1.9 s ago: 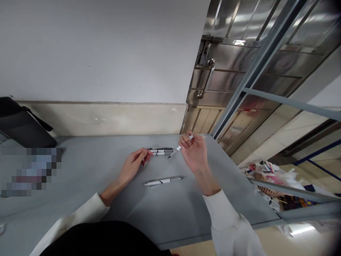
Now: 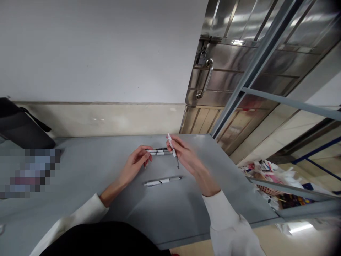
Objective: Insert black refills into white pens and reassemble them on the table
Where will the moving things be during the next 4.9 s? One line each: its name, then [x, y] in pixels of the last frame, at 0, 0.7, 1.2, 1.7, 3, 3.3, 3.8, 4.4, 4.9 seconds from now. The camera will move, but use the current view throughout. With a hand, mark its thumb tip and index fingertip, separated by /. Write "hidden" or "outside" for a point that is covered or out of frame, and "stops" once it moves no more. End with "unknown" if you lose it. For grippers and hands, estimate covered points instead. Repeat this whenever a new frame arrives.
white pen with grey grip: [173, 150] [161, 157] [163, 168] [163, 176] stops
left hand: [151, 153]/[153, 150] [154, 155]/[150, 157] [156, 169]/[156, 170] [155, 177]/[155, 177] [145, 156]/[149, 154] [140, 155]/[144, 152] [141, 157]/[146, 154] stops
right hand: [171, 141]/[169, 139] [166, 151]/[165, 157] [168, 165]/[169, 170] [167, 174]/[166, 176] unknown

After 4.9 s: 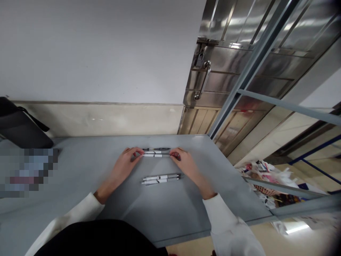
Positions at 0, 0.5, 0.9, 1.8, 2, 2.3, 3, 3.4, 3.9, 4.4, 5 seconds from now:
left hand: [142, 155]/[144, 154] [143, 152]/[145, 151] [145, 154]/[148, 153] [147, 155]/[149, 160] [146, 153]/[146, 163] [146, 154]/[145, 165] [146, 152]/[144, 164] [146, 152]/[144, 164] [146, 152]/[145, 164] [144, 152]/[142, 167] [147, 153]/[150, 151]
right hand: [172, 156]/[169, 155] [169, 154]/[169, 153] [165, 158]/[164, 155] [166, 154]/[166, 161] [167, 154]/[166, 161] [168, 154]/[165, 162] [164, 155]/[162, 156] [163, 157]/[162, 155] [164, 156]/[162, 156] [164, 158]/[163, 160] [170, 149]/[168, 149]

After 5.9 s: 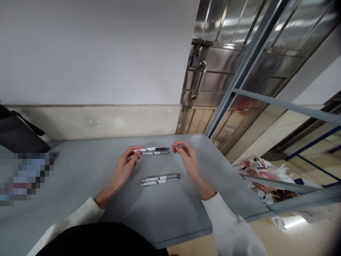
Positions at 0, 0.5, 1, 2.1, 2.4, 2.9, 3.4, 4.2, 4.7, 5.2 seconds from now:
black pen refill: [161, 149] [161, 149] [162, 150] [167, 143] stops
right hand: [176, 145]/[173, 147] [175, 146]/[172, 148] [172, 146]/[168, 153] [177, 143]/[176, 145] [176, 143]/[176, 145] [180, 140]/[178, 150] [182, 141]/[179, 153] [177, 143]/[174, 147] [175, 144]/[174, 145] [178, 142]/[176, 147]

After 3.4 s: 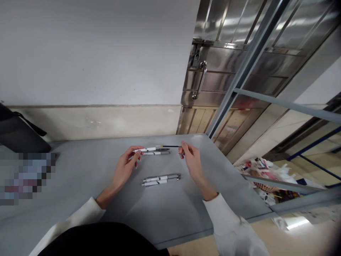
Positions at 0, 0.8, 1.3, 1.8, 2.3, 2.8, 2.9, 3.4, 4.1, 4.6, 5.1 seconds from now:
white pen with grey grip: [147, 149] [147, 149] [146, 149] [146, 149] [146, 149] [147, 149] [147, 149] [151, 152] [153, 154] [151, 152] [149, 151]
black pen refill: [169, 146] [166, 144] [165, 144] [168, 144] [169, 147] [169, 147] [169, 147] [164, 150] [165, 153] [163, 150] [163, 149]
left hand: [141, 151]/[144, 149] [141, 151]/[144, 149] [141, 150]/[144, 149] [141, 150]/[144, 149] [141, 150]/[144, 149] [141, 150]/[144, 149] [141, 150]/[145, 149] [145, 153]/[148, 151] [148, 156]/[150, 153] [145, 154]/[148, 152] [144, 153]/[146, 151]
right hand: [183, 141]/[180, 154] [177, 143]/[175, 147] [176, 144]/[175, 145] [178, 143]/[177, 147] [181, 141]/[182, 154] [181, 141]/[182, 155] [181, 141]/[182, 155] [170, 148]/[169, 151] [170, 148]/[171, 159] [177, 149]/[174, 147] [179, 146]/[177, 145]

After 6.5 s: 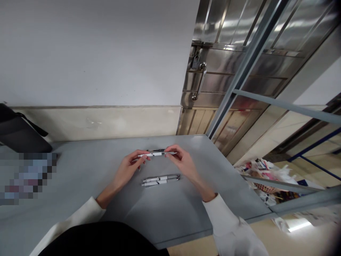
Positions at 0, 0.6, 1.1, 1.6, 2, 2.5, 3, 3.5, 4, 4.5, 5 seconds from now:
white pen with grey grip: [156, 154] [157, 155] [157, 156] [157, 155] [157, 155] [152, 157] [139, 176] [179, 148] [180, 146] stops
left hand: [148, 156]/[150, 154] [149, 158]/[152, 155] [149, 158]/[152, 155] [149, 157]/[152, 155] [149, 158]/[152, 155] [145, 153]/[147, 148] [146, 154]/[144, 159] [137, 148]/[142, 154] stops
right hand: [166, 154]/[166, 153] [167, 152]/[166, 153] [169, 151]/[166, 155] [168, 153]/[166, 153] [167, 152]/[165, 153] [161, 157]/[158, 157] [144, 152]/[143, 154] [187, 128]/[187, 135] [191, 131]/[190, 136] [190, 131]/[189, 135] [193, 130]/[191, 135]

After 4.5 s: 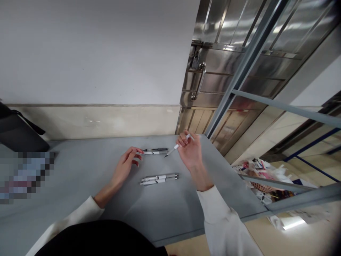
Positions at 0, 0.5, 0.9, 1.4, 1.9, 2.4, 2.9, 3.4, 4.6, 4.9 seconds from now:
white pen with grey grip: [178, 145] [179, 144] [178, 143] [153, 156] [156, 160] [157, 172] [158, 174] stops
left hand: [138, 148]/[142, 154] [138, 149]/[142, 154] [140, 150]/[143, 154] [149, 159]/[149, 150] [147, 159]/[146, 159] [151, 173]/[151, 173] [150, 175]/[152, 175] [146, 161]/[150, 163] [144, 161]/[148, 156] [143, 156]/[145, 154]
right hand: [189, 131]/[188, 134] [192, 129]/[190, 134] [187, 131]/[186, 134] [154, 152]/[153, 151] [159, 159]/[159, 163] [160, 171]/[160, 172] [159, 173]/[160, 175] [162, 156]/[161, 161] [164, 154]/[163, 154] [158, 156]/[157, 159]

